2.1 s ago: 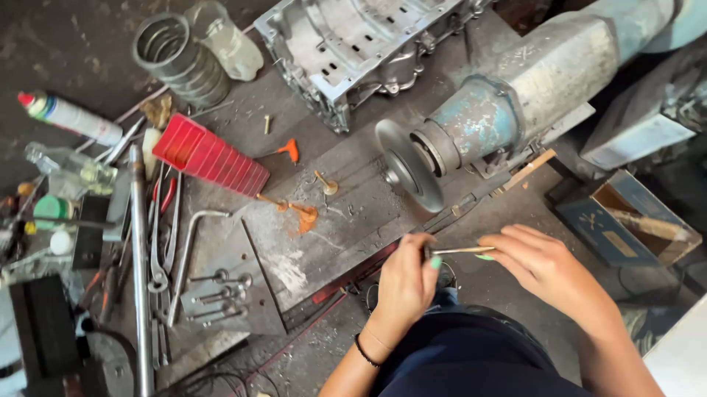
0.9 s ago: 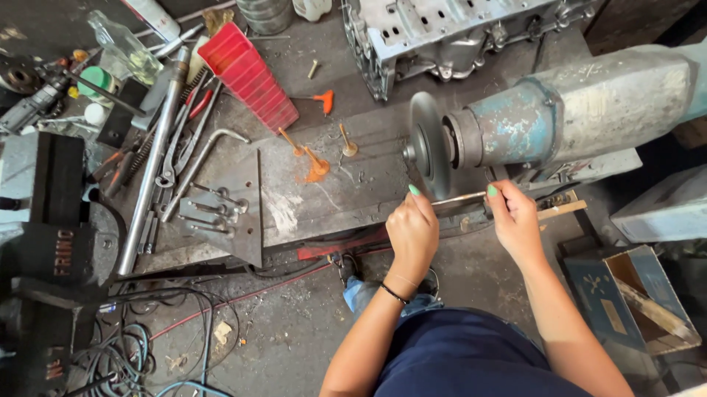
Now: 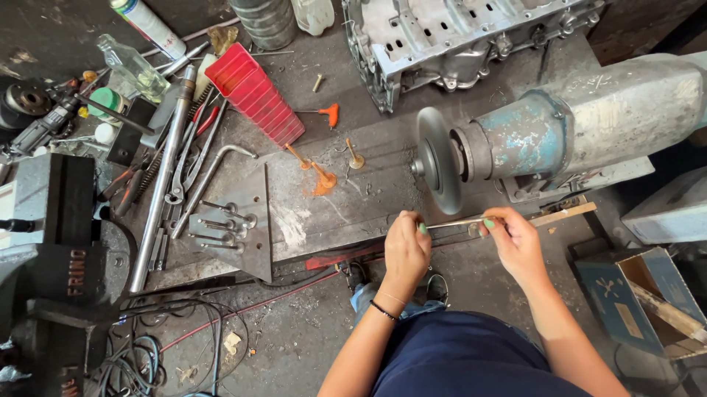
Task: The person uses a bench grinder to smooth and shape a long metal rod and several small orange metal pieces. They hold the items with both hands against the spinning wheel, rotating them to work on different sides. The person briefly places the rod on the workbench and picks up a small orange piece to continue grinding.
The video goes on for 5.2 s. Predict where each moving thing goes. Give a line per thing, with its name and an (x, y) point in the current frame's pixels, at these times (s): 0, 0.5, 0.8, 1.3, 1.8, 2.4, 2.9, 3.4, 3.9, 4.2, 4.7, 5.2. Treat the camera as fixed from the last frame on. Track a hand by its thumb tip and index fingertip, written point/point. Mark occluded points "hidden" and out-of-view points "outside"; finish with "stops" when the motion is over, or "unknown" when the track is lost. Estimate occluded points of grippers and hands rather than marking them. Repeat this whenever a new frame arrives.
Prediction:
long-stemmed metal engine valve: (453, 223) (461, 213) (456, 212) (448, 218) (451, 217) (441, 216) (457, 212) (449, 215) (453, 215) (457, 243) (485, 253) (451, 231)
left hand: (421, 224)/(421, 219) (431, 217)/(427, 211) (426, 215)/(422, 209) (416, 223)/(415, 211) (411, 210)/(423, 223) (400, 207)/(415, 229) (419, 212)/(421, 216) (408, 212)/(415, 231) (421, 218)/(415, 209) (431, 245)/(430, 238) (461, 281)/(464, 270) (434, 260)/(441, 251)
right hand: (487, 219)/(480, 220) (499, 201)/(491, 203) (492, 199)/(486, 201) (481, 208)/(476, 211) (486, 208)/(481, 209) (479, 207)/(475, 213) (492, 198)/(487, 214) (480, 201)/(477, 220) (485, 203)/(480, 210) (494, 228)/(487, 232) (517, 231)/(507, 232) (443, 253)/(429, 234)

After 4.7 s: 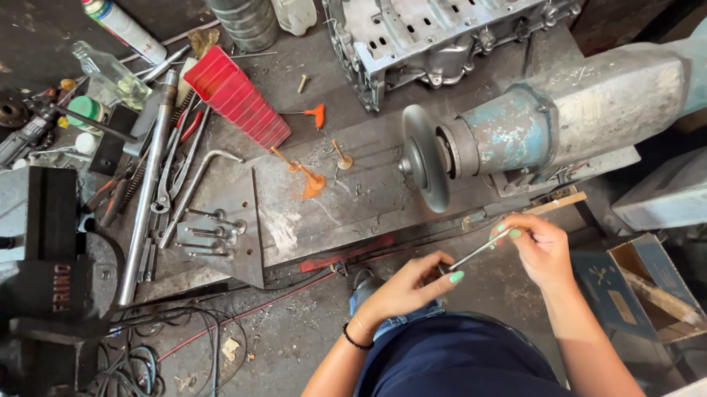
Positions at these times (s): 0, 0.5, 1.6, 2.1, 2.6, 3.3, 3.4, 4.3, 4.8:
long-stemmed metal engine valve: (477, 251) (443, 230) (438, 213) (422, 217) (394, 228) (412, 227) (412, 228) (408, 227) (409, 234)
left hand: (454, 280)/(457, 270) (427, 261)/(433, 251) (410, 226)/(415, 233) (396, 229)/(405, 234) (363, 244)/(378, 244) (389, 240)/(397, 232) (388, 240)/(401, 232) (384, 247)/(393, 231) (375, 254)/(386, 232)
right hand: (508, 228)/(498, 229) (435, 252)/(421, 235) (419, 206)/(405, 208) (406, 211)/(391, 218) (375, 240)/(362, 235) (402, 240)/(396, 234) (400, 237)/(394, 232) (392, 237)/(381, 236) (398, 251)/(389, 251)

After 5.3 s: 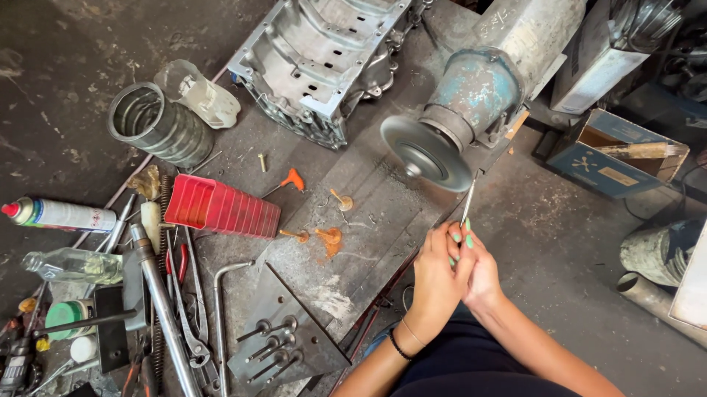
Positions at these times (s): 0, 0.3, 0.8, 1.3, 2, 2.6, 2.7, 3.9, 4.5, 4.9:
long-stemmed metal engine valve: (466, 208) (464, 213) (465, 213) (465, 219) (487, 236) (491, 209) (489, 206) (484, 232) (466, 217) (464, 214)
left hand: (468, 246)/(453, 227) (468, 246)/(453, 231) (469, 246)/(455, 232) (471, 255)/(458, 239) (505, 276)/(476, 239) (480, 252)/(482, 266) (476, 260)/(475, 283) (501, 233)/(513, 249) (473, 234)/(476, 232) (469, 227)/(477, 230)
right hand: (466, 229)/(459, 241) (463, 230)/(456, 245) (465, 229)/(457, 244) (465, 239)/(458, 255) (487, 250)/(483, 270) (504, 224)/(503, 242) (502, 222)/(502, 230) (484, 259)/(478, 275) (468, 235)/(461, 251) (466, 232)/(457, 248)

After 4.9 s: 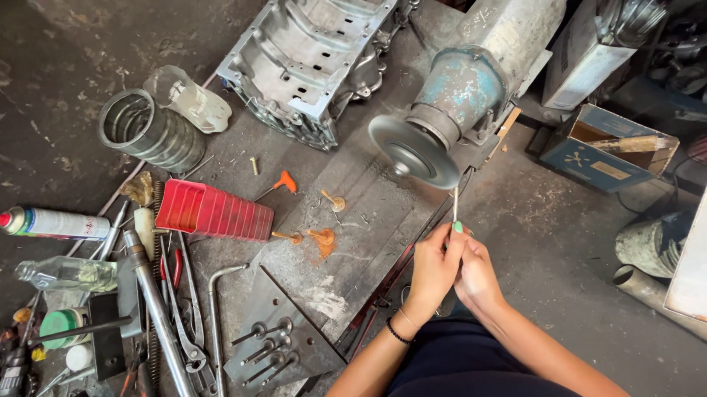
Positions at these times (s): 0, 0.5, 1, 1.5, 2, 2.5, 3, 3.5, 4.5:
long-stemmed metal engine valve: (455, 213) (450, 217) (460, 209) (455, 212) (465, 208) (458, 191) (454, 203) (447, 216) (457, 189)
left hand: (459, 226)/(467, 228) (450, 225)/(463, 230) (463, 229)/(470, 228) (457, 225)/(469, 230) (468, 227)/(476, 227) (443, 216)/(448, 218) (439, 220)/(448, 224) (440, 243)/(444, 248) (464, 210)/(441, 205)
right hand: (458, 231)/(450, 247) (454, 232)/(444, 247) (461, 233)/(454, 249) (455, 228)/(447, 247) (468, 230)/(458, 243) (458, 206)/(443, 224) (453, 212)/(438, 226) (446, 235)/(439, 251) (452, 209)/(441, 215)

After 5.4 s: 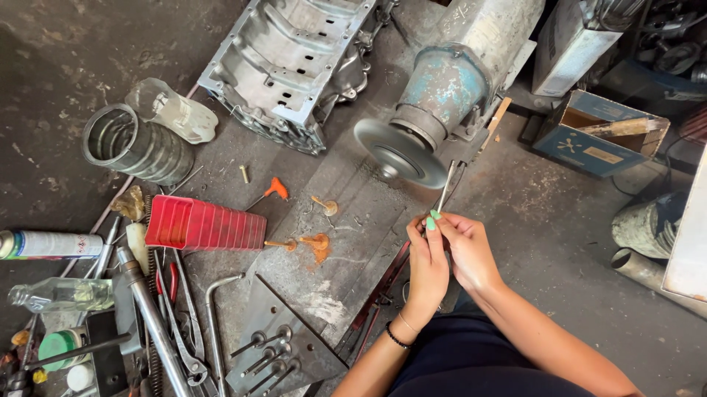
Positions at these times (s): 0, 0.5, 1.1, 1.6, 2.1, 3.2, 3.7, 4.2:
long-stemmed metal engine valve: (443, 195) (435, 209) (427, 215) (448, 243) (501, 269) (446, 191) (445, 196) (439, 219)
left hand: (437, 221)/(431, 214) (432, 231)/(428, 220) (430, 245)/(427, 232) (444, 282)/(425, 256) (477, 314)/(465, 292) (448, 227)/(424, 212) (448, 233)/(422, 217) (442, 256)/(418, 242)
right hand: (430, 212)/(419, 216) (425, 221)/(414, 229) (421, 231)/(413, 243) (441, 269)/(425, 273) (494, 299)/(477, 322) (442, 209)/(436, 222) (440, 216)/(434, 229) (436, 237)/(432, 251)

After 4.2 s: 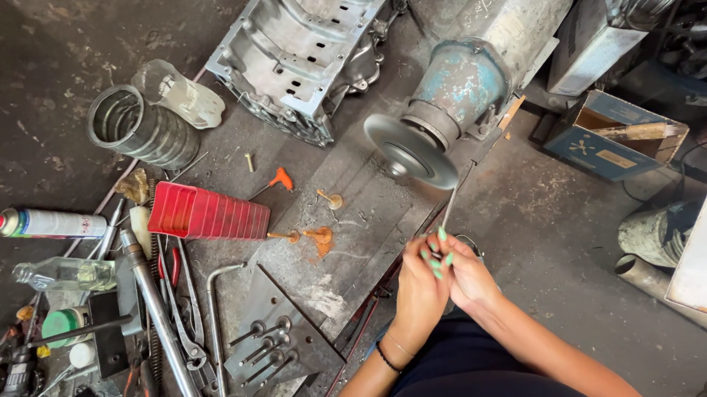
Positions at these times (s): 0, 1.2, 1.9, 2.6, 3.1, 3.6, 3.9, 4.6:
long-stemmed metal engine valve: (445, 219) (465, 196) (465, 176) (499, 212) (484, 192) (470, 180) (468, 182) (532, 195)
left hand: (447, 258)/(423, 242) (520, 259)/(500, 254) (471, 242)/(464, 245) (483, 239)/(473, 232) (459, 220)/(459, 225) (442, 206)/(448, 220) (440, 206)/(448, 222) (504, 233)/(497, 224)
right hand: (441, 238)/(436, 251) (506, 179)/(503, 180) (511, 152)/(503, 156) (521, 191)/(526, 185) (504, 178)/(499, 176) (487, 167)/(492, 166) (486, 170)/(487, 166) (556, 180)/(554, 159)

